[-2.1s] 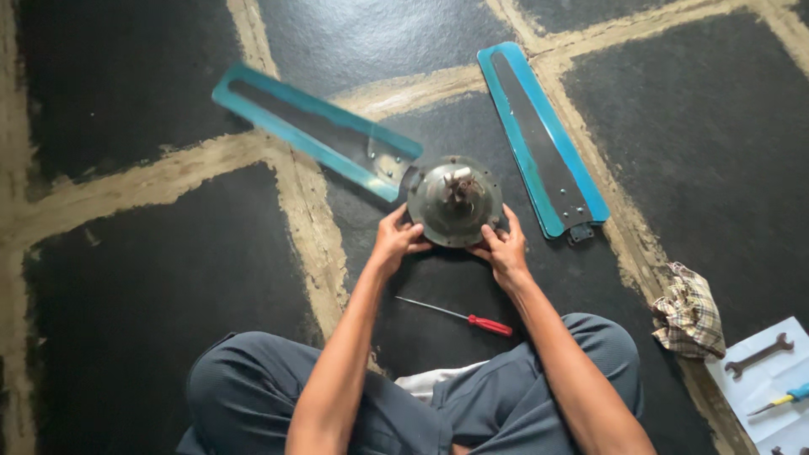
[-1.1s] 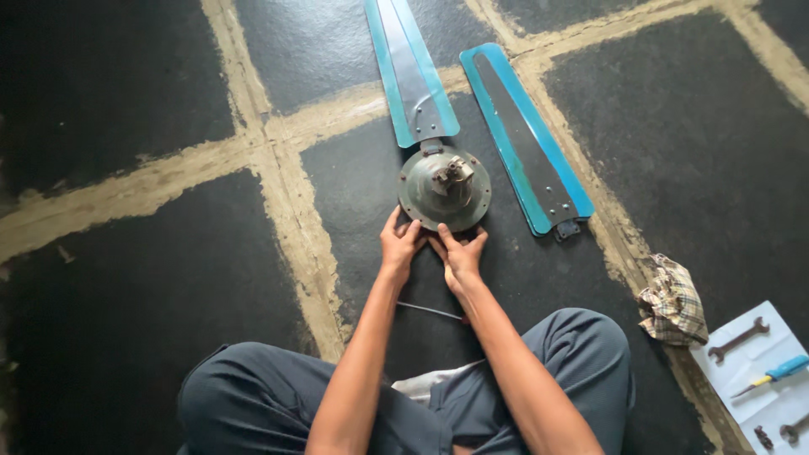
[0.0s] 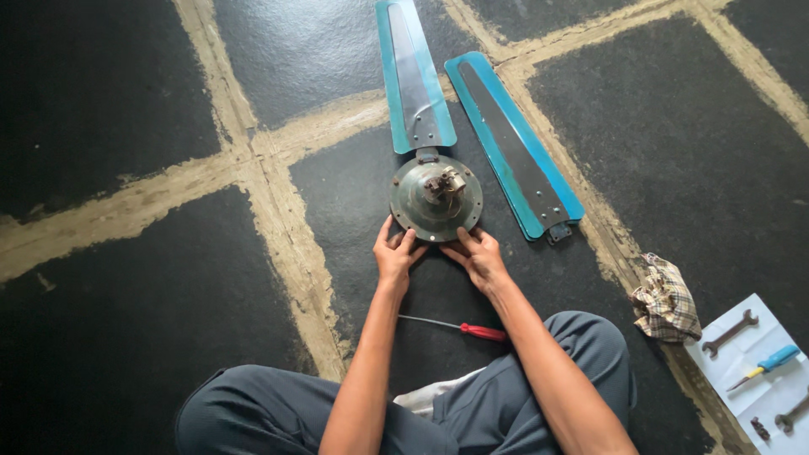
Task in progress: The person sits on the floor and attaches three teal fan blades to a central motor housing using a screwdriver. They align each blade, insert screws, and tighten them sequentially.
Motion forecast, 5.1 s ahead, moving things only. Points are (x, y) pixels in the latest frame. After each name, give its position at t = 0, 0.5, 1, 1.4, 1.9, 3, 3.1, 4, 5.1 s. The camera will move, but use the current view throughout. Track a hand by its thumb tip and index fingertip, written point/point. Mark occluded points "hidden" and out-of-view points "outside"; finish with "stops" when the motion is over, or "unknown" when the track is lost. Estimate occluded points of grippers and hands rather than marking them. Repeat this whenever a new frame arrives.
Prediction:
teal and grey fan blade: (513, 148) (513, 148) (513, 148) (518, 143) (520, 141) (462, 107) (398, 127) (258, 232) (237, 240)
left hand: (413, 231)/(395, 214) (406, 239)/(404, 241) (503, 259)/(496, 251) (524, 232)/(511, 221) (526, 229)/(519, 231) (477, 207)/(479, 197) (434, 216)/(435, 210) (322, 245)/(320, 242) (303, 243)/(298, 240)
right hand: (461, 228)/(455, 224) (518, 219)/(520, 220) (559, 218)/(580, 210) (551, 215)/(572, 207) (558, 214)/(574, 210) (543, 220)/(547, 200) (516, 225)/(515, 205) (455, 227)/(453, 228) (443, 230)/(438, 229)

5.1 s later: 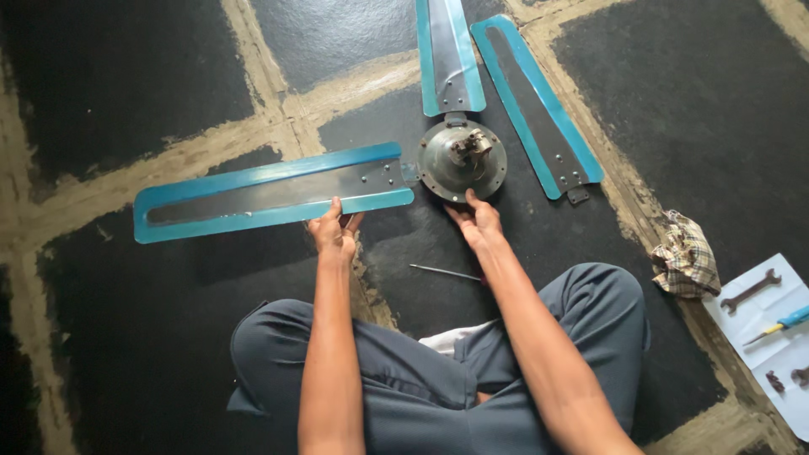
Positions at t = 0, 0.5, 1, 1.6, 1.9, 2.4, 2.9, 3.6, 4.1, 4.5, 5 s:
teal and grey fan blade: (278, 193) (278, 193) (282, 193) (299, 199) (304, 201) (308, 202) stops
red-handled screwdriver: (460, 274) (460, 274) (460, 274) (460, 274) (460, 274) (460, 274) (460, 274) (462, 272) (469, 271) (504, 256) (671, 323)
left hand: (337, 198)/(332, 196) (339, 200)/(332, 195) (341, 200)/(337, 197) (344, 203)/(344, 201) (344, 205)/(346, 204) (345, 207)/(348, 206) (345, 206)/(349, 207) (400, 242)/(401, 238) (423, 265)/(426, 261) (460, 235)/(455, 218) (679, 339)/(683, 333)
right hand: (469, 190)/(464, 189) (458, 193)/(454, 192) (453, 194)/(451, 191) (450, 194)/(448, 191) (450, 194)/(448, 190) (449, 194)/(447, 191) (449, 192)/(446, 190) (486, 272)/(492, 260) (491, 279)/(492, 270) (533, 275)/(535, 266) (668, 345)/(675, 338)

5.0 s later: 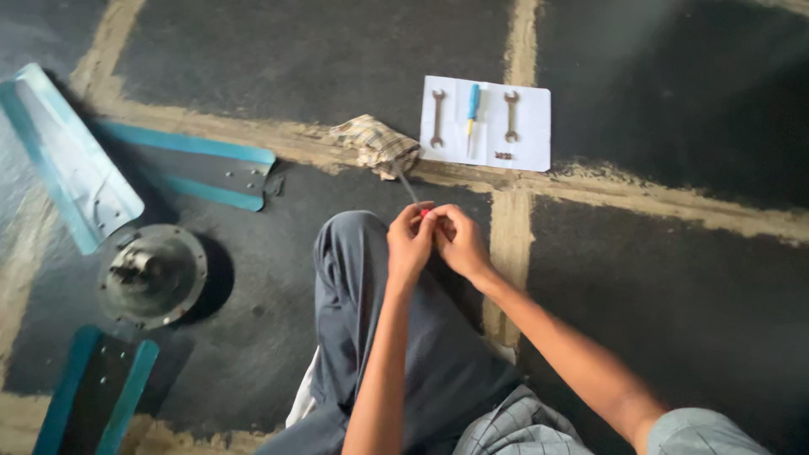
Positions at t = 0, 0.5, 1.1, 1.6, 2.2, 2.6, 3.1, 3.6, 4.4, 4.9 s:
teal and grey fan blade: (95, 398) (95, 398) (95, 398) (95, 398) (95, 398) (95, 398) (95, 398) (95, 398) (85, 420) (78, 428)
red-handled screwdriver: (418, 206) (432, 200) (430, 202) (429, 200) (232, 329) (252, 350) (243, 352) (239, 347) stops
small dark screw: hidden hidden (513, 163) (478, 184) (263, 282) (233, 330) (248, 325) (250, 322) (239, 316) (99, 311)
left hand: (430, 212)/(431, 204) (443, 208)/(448, 207) (442, 212)/(445, 211) (438, 203)/(442, 197) (243, 331)/(252, 337) (262, 349)/(246, 346) (254, 356)/(236, 349) (169, 341)/(180, 337) (166, 343)/(162, 344) (166, 341)/(163, 342)
right hand: (430, 223)/(428, 215) (511, 170)/(511, 164) (507, 167)/(508, 158) (484, 178)/(481, 172) (269, 275)/(260, 272) (237, 325)/(227, 328) (251, 320)/(241, 322) (249, 314)/(242, 319) (237, 308)/(229, 306) (107, 304)/(93, 307)

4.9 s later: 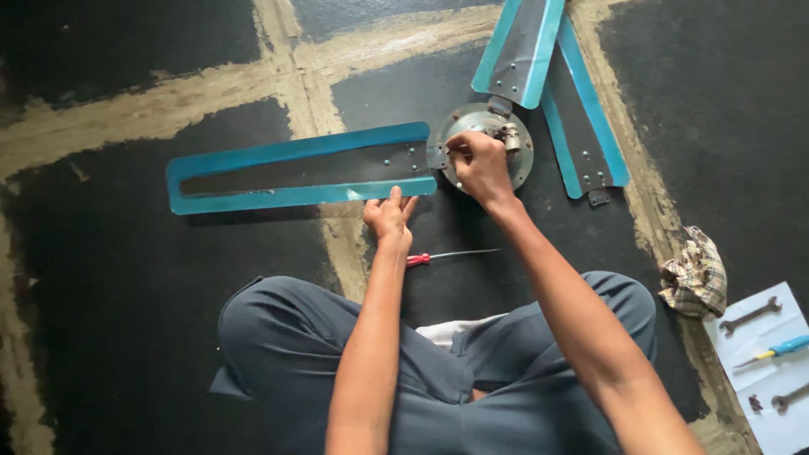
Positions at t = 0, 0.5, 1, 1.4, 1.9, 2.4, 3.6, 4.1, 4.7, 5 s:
small dark screw: (446, 147) (430, 145) (426, 149) hidden hidden hidden hidden hidden hidden hidden

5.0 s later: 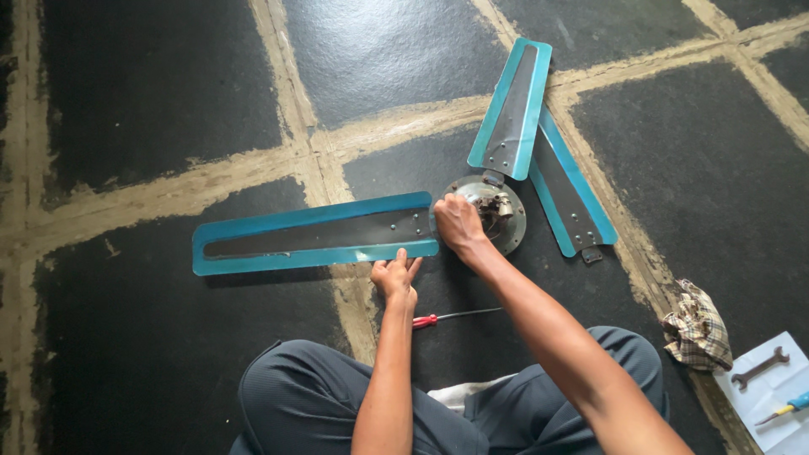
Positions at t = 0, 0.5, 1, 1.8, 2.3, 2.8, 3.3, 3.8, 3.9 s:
teal and grey fan blade: (316, 234) (315, 234) (315, 240) (286, 260) (276, 265) (282, 258) (284, 255) (288, 238) (286, 236)
small dark screw: hidden hidden (399, 203) (399, 203) (399, 203) (439, 248) (477, 292) (514, 335) (515, 338)
left hand: (403, 251)/(397, 249) (402, 249)/(397, 247) (400, 256)/(397, 254) (381, 260)/(373, 257) (381, 265)/(373, 260) (383, 263)/(377, 260) (382, 260)/(375, 256) (383, 252)/(376, 247) (383, 252)/(377, 248)
right hand: (444, 211)/(444, 212) (442, 216)/(438, 210) (514, 177)/(509, 172) (461, 300)/(460, 281) (426, 226)/(419, 195) (414, 199)/(410, 196) (421, 218)/(419, 212) (516, 325)/(515, 316) (516, 326)/(516, 317)

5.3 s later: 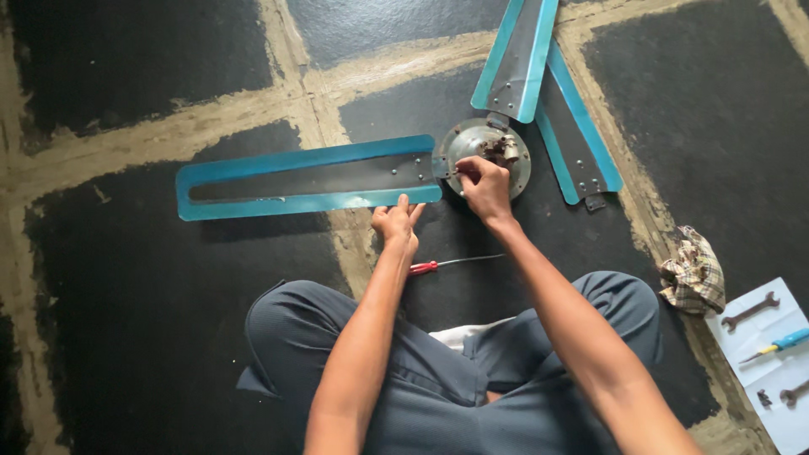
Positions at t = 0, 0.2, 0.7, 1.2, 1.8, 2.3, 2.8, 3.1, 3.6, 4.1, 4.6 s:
right hand: (460, 172)/(458, 164) (458, 169)/(456, 163) (457, 170)/(454, 164) (456, 171)/(452, 165) (452, 171)/(448, 168) (445, 173)/(453, 171) stops

